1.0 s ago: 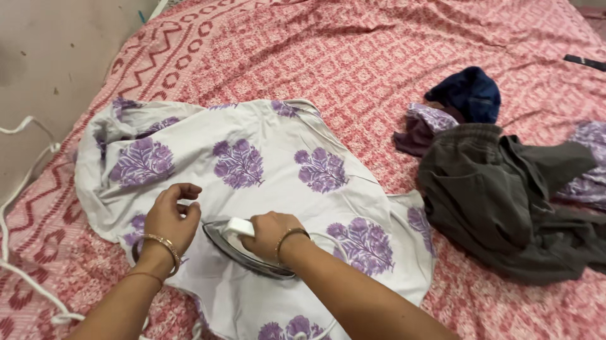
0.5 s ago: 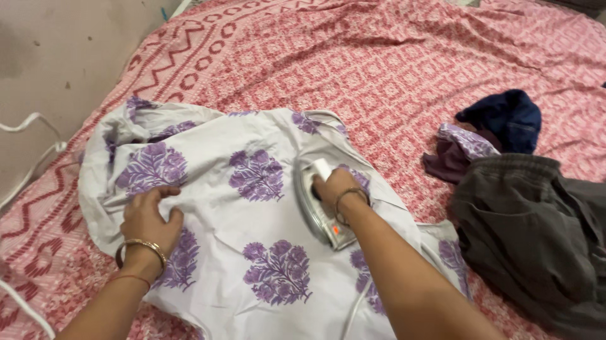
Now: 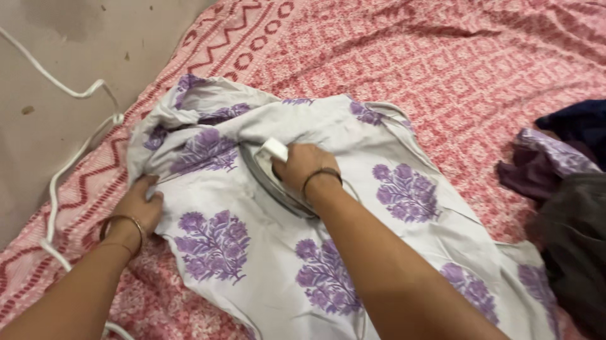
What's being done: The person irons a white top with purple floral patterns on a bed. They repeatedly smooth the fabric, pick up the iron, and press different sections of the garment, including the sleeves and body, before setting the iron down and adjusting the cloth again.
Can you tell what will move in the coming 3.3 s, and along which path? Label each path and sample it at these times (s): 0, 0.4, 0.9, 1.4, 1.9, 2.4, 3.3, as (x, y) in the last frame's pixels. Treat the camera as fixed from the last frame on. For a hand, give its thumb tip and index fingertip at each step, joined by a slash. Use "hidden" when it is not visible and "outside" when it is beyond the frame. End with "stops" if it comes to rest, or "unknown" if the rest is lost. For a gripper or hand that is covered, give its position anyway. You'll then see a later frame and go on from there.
steel clothes iron with white handle: (277, 178) (227, 184) hidden hidden hidden hidden hidden
white top with purple floral print: (308, 222) (304, 224) (323, 252) (323, 252) (323, 252) (323, 252) (302, 272)
white power cord: (49, 244) (49, 244) (49, 244) outside outside outside outside
left hand: (160, 192)/(154, 175) (154, 202)/(158, 182) (108, 335)/(104, 302) outside outside outside outside
right hand: (273, 163)/(290, 163) (261, 163)/(277, 159) (185, 274)/(214, 257) (159, 326)/(198, 316) outside (238, 335)/(235, 310) outside

